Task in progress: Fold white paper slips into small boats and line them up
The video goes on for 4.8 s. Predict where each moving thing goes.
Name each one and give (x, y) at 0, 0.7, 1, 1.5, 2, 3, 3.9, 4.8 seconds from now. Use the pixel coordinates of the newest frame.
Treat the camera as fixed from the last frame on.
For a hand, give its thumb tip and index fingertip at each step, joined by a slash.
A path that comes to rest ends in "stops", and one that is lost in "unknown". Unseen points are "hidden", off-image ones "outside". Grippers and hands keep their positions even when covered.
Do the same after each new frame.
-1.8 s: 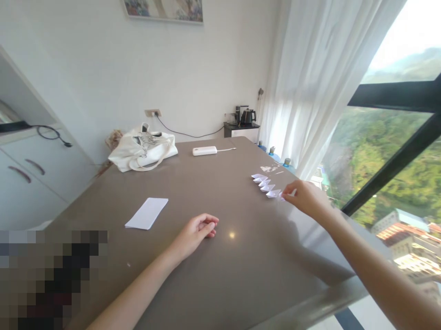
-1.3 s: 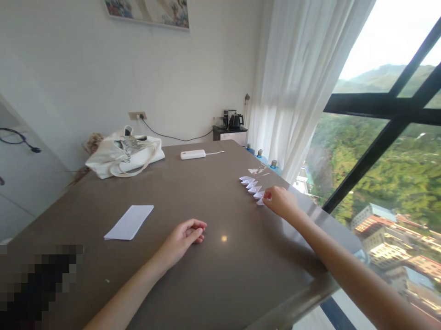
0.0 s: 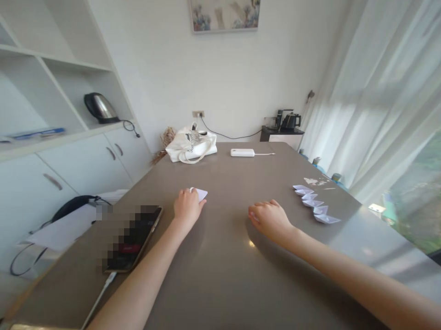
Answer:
white paper slip: (201, 194) (199, 194) (198, 187) (242, 210) (247, 214) (253, 230) (253, 230) (254, 227)
left hand: (204, 200)/(198, 197) (198, 198)/(196, 201) (194, 188)/(192, 193) (237, 205)/(234, 207) (241, 210)/(239, 208) (249, 222)/(249, 221) (250, 222)/(251, 223) (250, 218)/(250, 217)
right hand: (253, 213)/(255, 219) (249, 214)/(250, 218) (250, 215)/(251, 218) (249, 208)/(250, 209) (251, 208)/(248, 206) (258, 225)/(253, 220) (258, 222)/(254, 225) (256, 216)/(252, 220)

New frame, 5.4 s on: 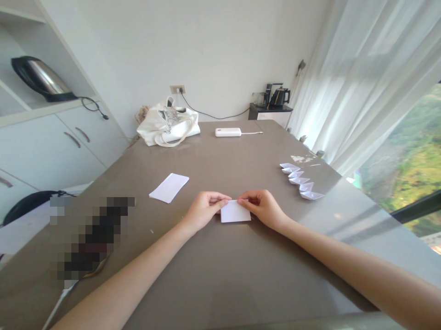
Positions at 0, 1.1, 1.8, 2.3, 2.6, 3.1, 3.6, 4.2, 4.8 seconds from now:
white paper slip: (236, 212) (237, 215) (237, 217) (237, 214) (227, 201) (236, 213) (248, 207) (241, 214) (238, 214)
left hand: (231, 201)/(233, 201) (234, 202)/(234, 208) (235, 203)/(235, 209) (235, 202)/(234, 206) (222, 191)/(221, 196) (235, 201)/(233, 205) (229, 201)/(233, 187) (232, 217)/(239, 218) (238, 209)/(234, 203)
right hand: (238, 200)/(235, 204) (238, 203)/(237, 207) (236, 204)/(236, 209) (240, 201)/(239, 205) (251, 186)/(250, 191) (240, 199)/(241, 205) (251, 191)/(254, 197) (242, 208)/(236, 200) (238, 207)/(239, 201)

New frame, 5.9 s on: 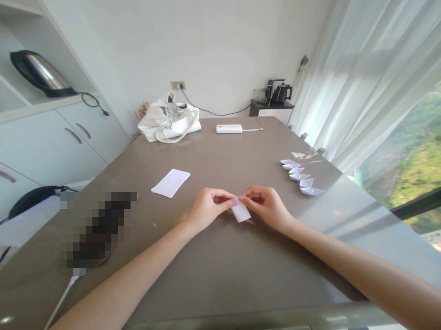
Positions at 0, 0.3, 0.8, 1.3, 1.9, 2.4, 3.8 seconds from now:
white paper slip: (240, 211) (243, 206) (242, 202) (241, 201) (240, 196) (233, 195) (241, 201)
left hand: (240, 202)/(240, 200) (238, 196)/(237, 201) (242, 199)/(240, 212) (246, 203)/(240, 215) (244, 200)/(238, 216) (233, 189)/(230, 211) (239, 199)/(228, 221)
right hand: (239, 200)/(240, 203) (243, 194)/(244, 198) (245, 191)/(246, 197) (245, 190)/(247, 195) (246, 188)/(246, 193) (238, 203)/(245, 214) (246, 192)/(237, 192)

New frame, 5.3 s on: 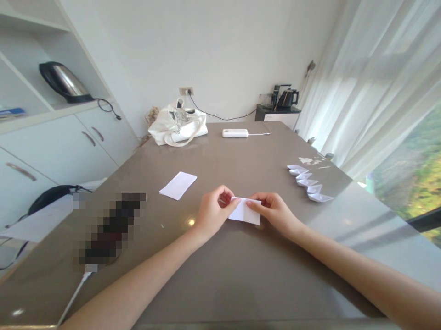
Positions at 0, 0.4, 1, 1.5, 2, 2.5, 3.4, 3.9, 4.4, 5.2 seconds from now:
white paper slip: (245, 211) (249, 212) (252, 213) (251, 213) (251, 215) (250, 216) (252, 215) (253, 218) (253, 218) (253, 213)
left hand: (240, 199)/(234, 202) (245, 206)/(239, 209) (250, 207)/(246, 210) (249, 209)/(243, 212) (251, 211)/(244, 215) (251, 212)/(244, 215) (251, 210)/(247, 219) (251, 212)/(247, 220) (249, 211)/(244, 224) (250, 210)/(247, 219)

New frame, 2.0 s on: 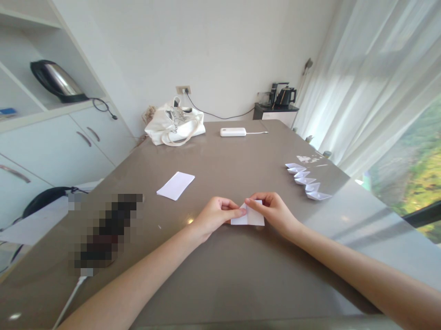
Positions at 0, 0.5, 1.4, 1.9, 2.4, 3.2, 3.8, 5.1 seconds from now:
left hand: (249, 210)/(242, 215) (249, 211)/(243, 214) (249, 209)/(245, 219) (249, 211)/(245, 220) (247, 211)/(242, 223) (247, 209)/(245, 218) (246, 210)/(243, 222) (243, 203)/(238, 216)
right hand: (245, 201)/(246, 210) (244, 202)/(244, 210) (245, 202)/(246, 210) (245, 205)/(245, 211) (245, 204)/(246, 211) (247, 200)/(249, 208) (245, 204)/(247, 210) (248, 199)/(250, 200)

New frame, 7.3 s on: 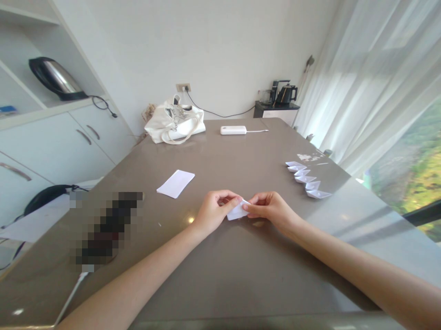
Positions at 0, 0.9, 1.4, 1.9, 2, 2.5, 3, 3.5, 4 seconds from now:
left hand: (243, 199)/(244, 203) (242, 197)/(241, 202) (243, 201)/(241, 204) (245, 202)/(242, 207) (244, 201)/(241, 205) (241, 196)/(239, 201) (236, 191)/(233, 197) (243, 197)/(239, 203) (240, 195)/(241, 204)
right hand: (243, 206)/(248, 210) (246, 205)/(248, 208) (243, 204)/(243, 210) (243, 204)/(245, 212) (243, 204)/(245, 213) (244, 203)/(247, 215) (246, 201)/(251, 216) (241, 209)/(246, 219) (242, 209)/(247, 219)

